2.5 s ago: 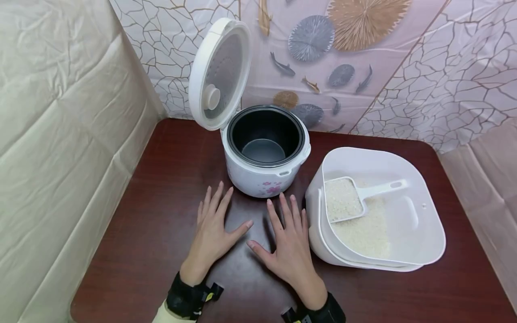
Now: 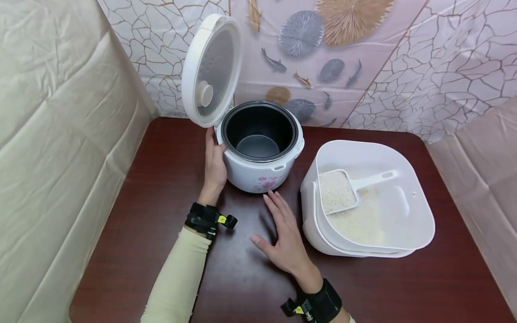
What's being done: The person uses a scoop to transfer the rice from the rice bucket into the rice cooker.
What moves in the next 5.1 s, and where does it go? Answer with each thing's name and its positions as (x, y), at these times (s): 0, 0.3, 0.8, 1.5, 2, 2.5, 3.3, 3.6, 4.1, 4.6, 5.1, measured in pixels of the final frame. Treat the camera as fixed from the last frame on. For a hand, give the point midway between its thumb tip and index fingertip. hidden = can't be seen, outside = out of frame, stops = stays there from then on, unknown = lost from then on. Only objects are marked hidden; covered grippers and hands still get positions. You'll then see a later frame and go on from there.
right hand: (263, 215) (259, 219) (256, 262) (344, 180) (355, 179) (357, 187) (353, 188) (353, 188) (354, 188) (354, 184) (361, 186)

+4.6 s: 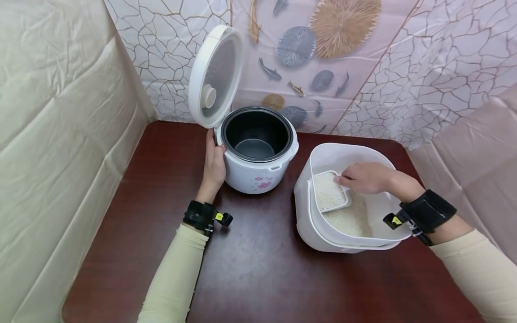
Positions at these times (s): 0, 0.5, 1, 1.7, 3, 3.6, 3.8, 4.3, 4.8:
white plastic rice scoop: (335, 190) (337, 189) (340, 188) (341, 186) (350, 181) (351, 182) (352, 181) (357, 178) (359, 174)
right hand: (343, 183) (350, 186) (351, 184) (352, 183) (366, 180) (366, 180) (368, 180) (376, 177) (379, 176)

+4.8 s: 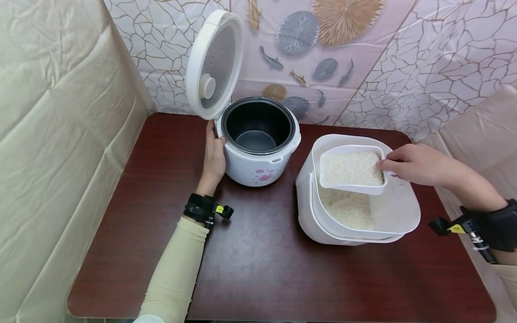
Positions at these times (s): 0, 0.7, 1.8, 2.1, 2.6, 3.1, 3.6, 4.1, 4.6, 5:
white plastic rice scoop: (363, 168) (370, 157) (350, 133) (333, 123) (303, 115) (282, 114) (275, 116) (274, 118) (272, 119) (270, 120)
right hand: (384, 169) (392, 160) (372, 136) (354, 125) (324, 115) (302, 111) (297, 113) (294, 114) stops

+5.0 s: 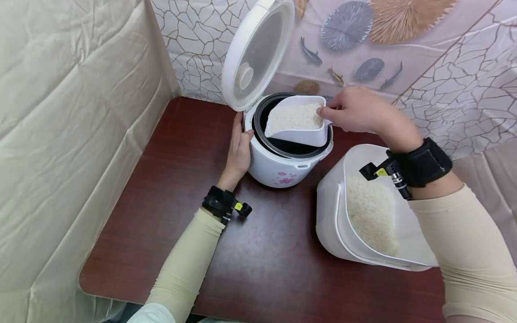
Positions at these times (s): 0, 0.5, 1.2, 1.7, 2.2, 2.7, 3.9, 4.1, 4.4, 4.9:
white plastic rice scoop: (305, 120) (303, 122) (299, 126) (298, 126) (298, 125) (298, 126) (292, 131) (290, 133) (288, 130) (289, 122)
right hand: (330, 119) (327, 120) (323, 124) (324, 124) (325, 124) (323, 125) (318, 130) (314, 133) (307, 134) (310, 128)

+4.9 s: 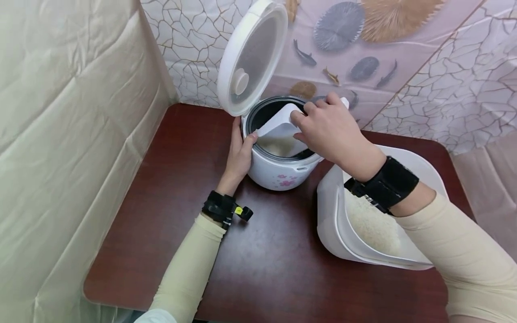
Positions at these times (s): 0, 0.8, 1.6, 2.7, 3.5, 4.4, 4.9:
white plastic rice scoop: (284, 124) (288, 129) (314, 108) (395, 138) (392, 163) (380, 169) (379, 173)
right hand: (305, 129) (316, 121) (346, 112) (425, 147) (425, 167) (417, 176) (410, 179)

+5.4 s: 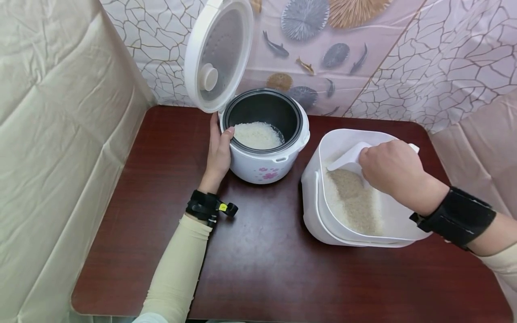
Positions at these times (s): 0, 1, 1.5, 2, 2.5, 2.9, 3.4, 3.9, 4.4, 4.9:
white plastic rice scoop: (355, 160) (359, 174) (359, 177) (356, 183) (350, 193) (348, 194) (348, 196) (349, 195) stops
right hand: (377, 164) (375, 168) (372, 167) (367, 171) (360, 182) (358, 186) (358, 188) (357, 185) stops

